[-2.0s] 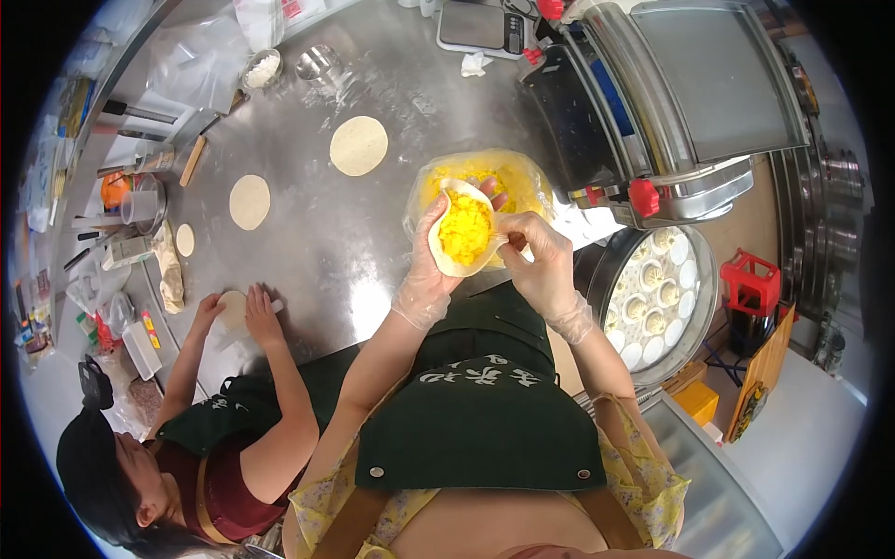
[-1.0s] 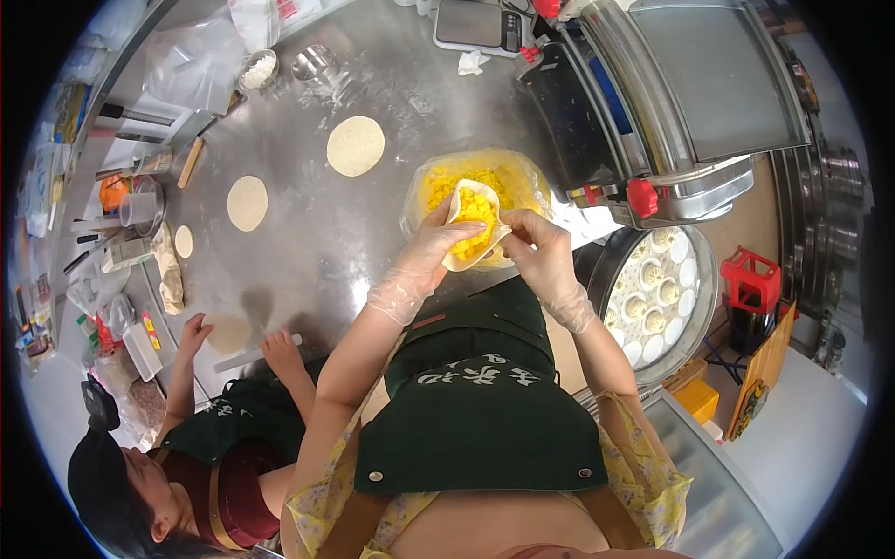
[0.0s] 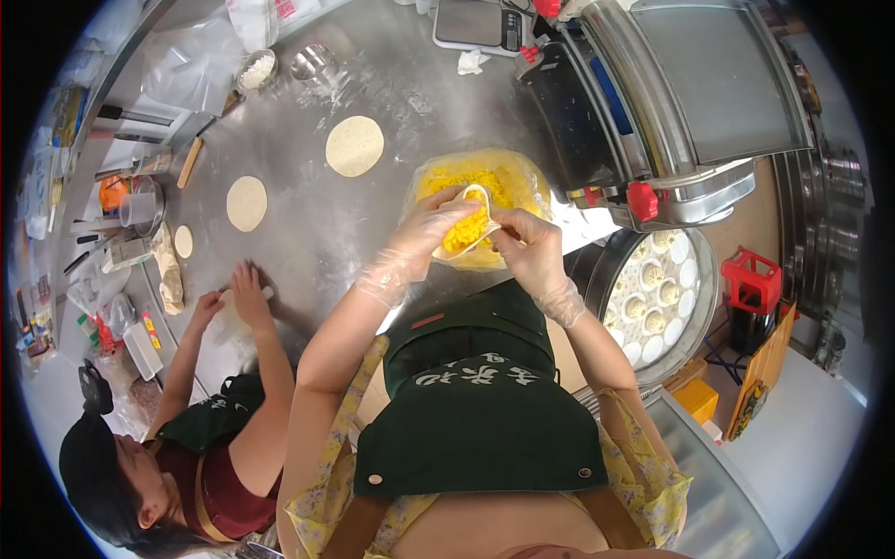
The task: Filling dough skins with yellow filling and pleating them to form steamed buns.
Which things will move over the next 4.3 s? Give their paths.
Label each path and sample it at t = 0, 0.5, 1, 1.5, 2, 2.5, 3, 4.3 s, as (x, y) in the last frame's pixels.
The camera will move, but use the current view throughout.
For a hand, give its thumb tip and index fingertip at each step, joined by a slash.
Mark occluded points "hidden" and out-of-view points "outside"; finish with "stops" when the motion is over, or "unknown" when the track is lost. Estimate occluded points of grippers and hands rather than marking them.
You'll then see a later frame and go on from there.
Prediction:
left hand: (478, 204)/(476, 194) (481, 203)/(484, 194) (473, 216)/(476, 190) (475, 224)/(468, 181) (470, 221)/(469, 193) (473, 220)/(482, 202) (477, 224)/(486, 194) (469, 219)/(471, 192)

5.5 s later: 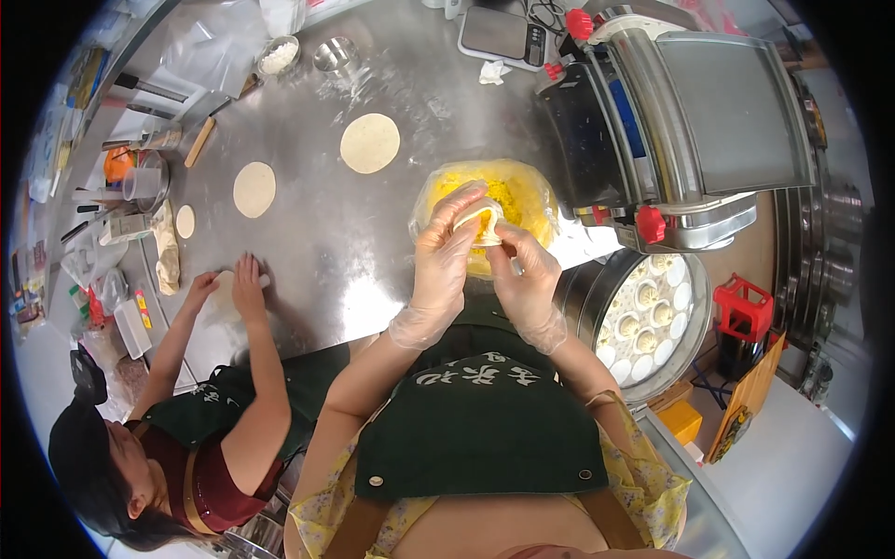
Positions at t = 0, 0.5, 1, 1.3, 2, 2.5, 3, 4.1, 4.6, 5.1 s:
dough skin pleated into a yellow-filled bun: (478, 224) (477, 225) (478, 224) (479, 224) (485, 230) (495, 234) (522, 267) (528, 273) (457, 342) (410, 292)
left hand: (476, 225)/(479, 191) (480, 227)/(489, 194) (478, 227)/(488, 185) (477, 224)/(482, 182) (492, 230)/(489, 183) (451, 200)/(501, 197) (560, 219)/(565, 242) (487, 273)/(533, 234) (421, 315)/(479, 313) (367, 309)/(405, 281)
right hand: (492, 246)/(498, 229) (491, 244)/(495, 232) (487, 240)/(490, 224) (489, 235)/(493, 223) (491, 236)/(495, 222) (514, 255)/(525, 233) (549, 286)/(549, 282) (535, 305)/(547, 283) (469, 356)/(461, 348) (410, 317)/(410, 263)

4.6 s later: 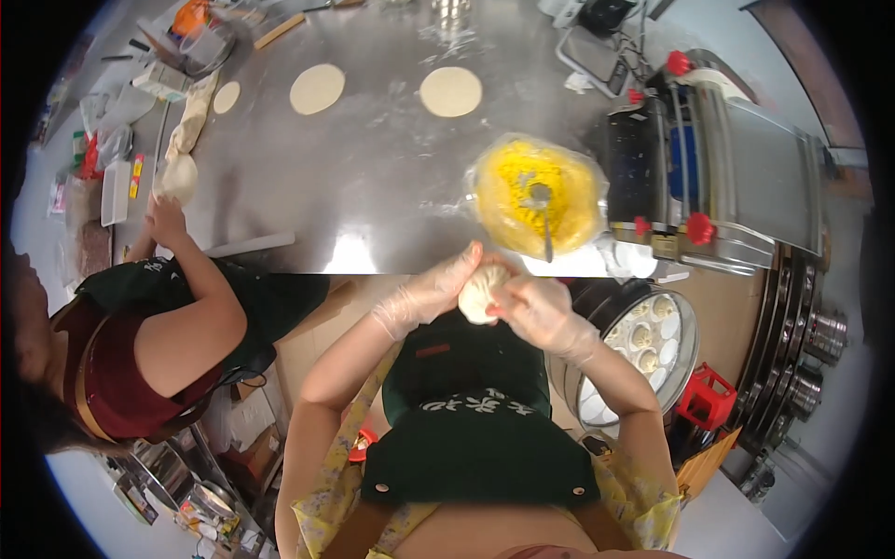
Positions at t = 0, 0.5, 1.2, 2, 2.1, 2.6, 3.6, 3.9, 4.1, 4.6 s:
dough skin pleated into a yellow-filled bun: (484, 293) (429, 247) stops
left hand: (467, 243)/(513, 272) (386, 241)/(430, 231) unknown
right hand: (491, 312)/(492, 295) (419, 273)/(443, 215) (449, 257)/(449, 221) (466, 269)/(479, 245) (499, 275)/(505, 258) (530, 208)/(532, 189) (438, 252)/(443, 243) (449, 261)/(442, 248) (449, 270)/(441, 249) (547, 221)/(550, 191)

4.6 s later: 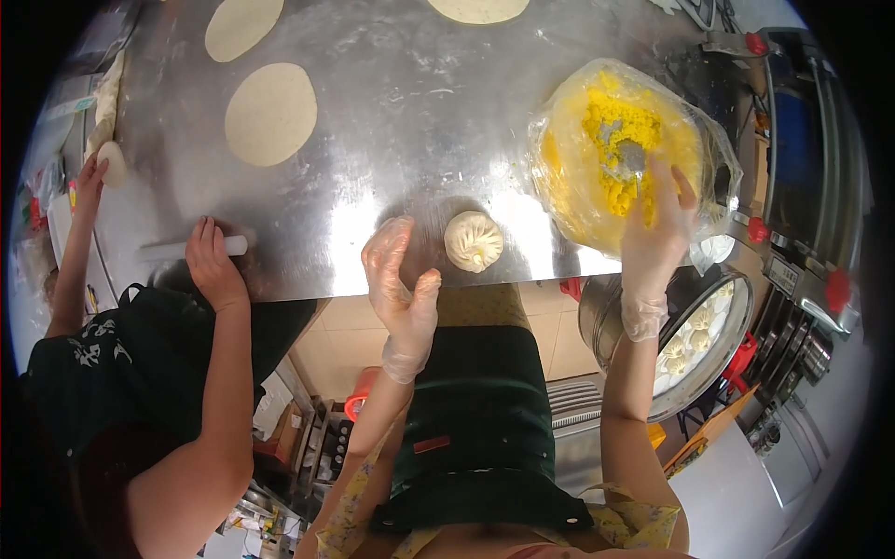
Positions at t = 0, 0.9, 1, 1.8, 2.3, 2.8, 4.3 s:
dough skin pleated into a yellow-filled bun: (474, 240) (480, 238) (479, 240) (486, 245) (488, 243) (481, 241) (494, 256)
left hand: (450, 273)/(412, 227) (471, 292)/(449, 204) (466, 283)/(450, 200) (455, 289)/(453, 207) (458, 272)/(454, 199) (441, 281)/(442, 201) (373, 232)/(377, 192)
right hand: (645, 204)/(660, 164) (535, 273)/(517, 197) (540, 271)/(514, 194) (541, 279)/(508, 201) (545, 275)/(505, 205) (547, 275)/(501, 201) (498, 278)/(504, 256)

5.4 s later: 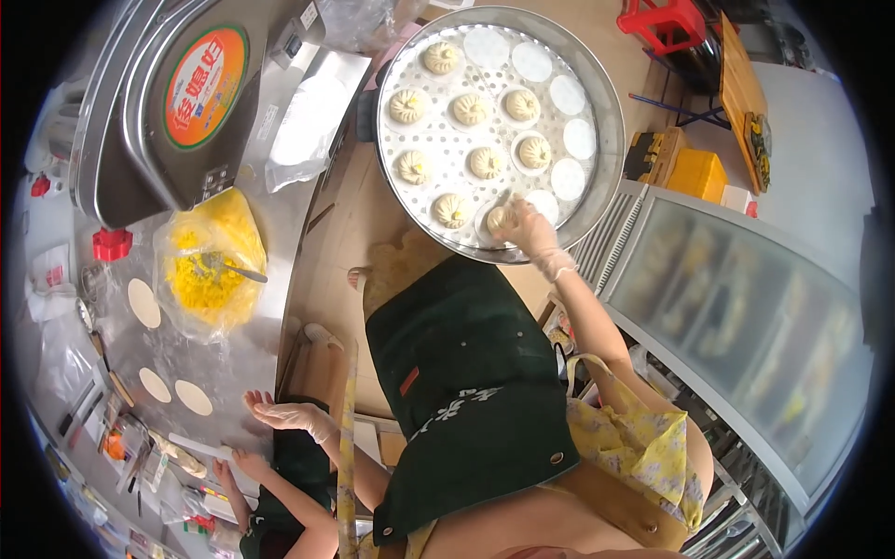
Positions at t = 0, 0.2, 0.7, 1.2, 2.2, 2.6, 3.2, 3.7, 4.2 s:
round flat dough skin: (193, 397) (193, 397) (193, 397) (193, 397) (193, 397) (193, 397) (197, 393) (195, 440) (198, 411)
left hand: (257, 408)/(247, 394) (264, 420)/(254, 406) (263, 410)/(255, 393) (263, 403)/(256, 385) (275, 372)/(266, 365) (258, 386)/(251, 377) (253, 398)/(249, 389) (207, 416)/(193, 398) (194, 406)/(181, 381)
right hand: (501, 236)/(516, 199) (517, 240)/(528, 203) (497, 231)/(500, 201) (494, 236)/(493, 207) (272, 318)/(256, 310) (188, 366)/(181, 352) (192, 372)/(191, 363) (195, 411)/(193, 406) (270, 250)/(266, 239)

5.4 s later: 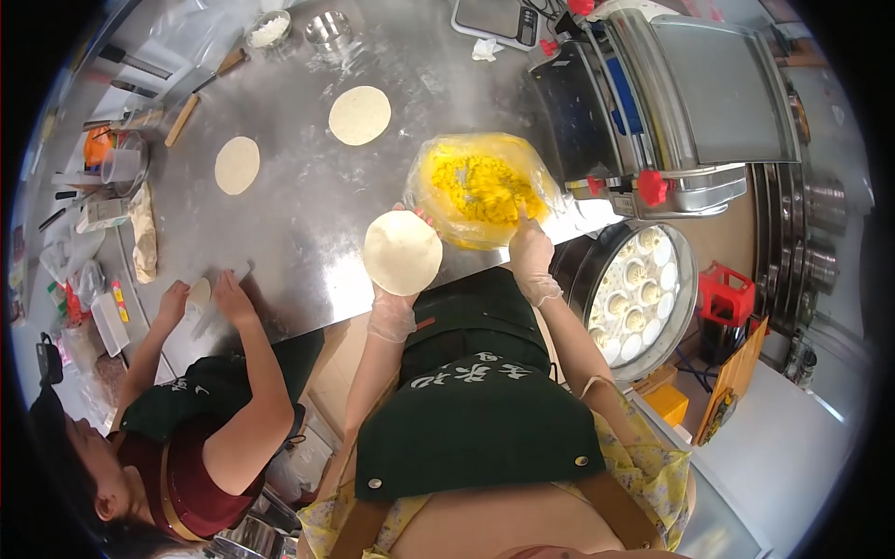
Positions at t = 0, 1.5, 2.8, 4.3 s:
round flat dough skin: (403, 253) (432, 199) (427, 197) (446, 188)
metal spoon: (520, 207) (505, 199) (499, 206) (523, 191)
left hand: (376, 231)/(399, 208) (413, 174)/(433, 166) (404, 174)/(428, 162) (425, 167)/(446, 154)
right hand: (525, 228)/(526, 218) (506, 214)/(497, 201) (502, 223)/(497, 214) (523, 234)/(528, 204)

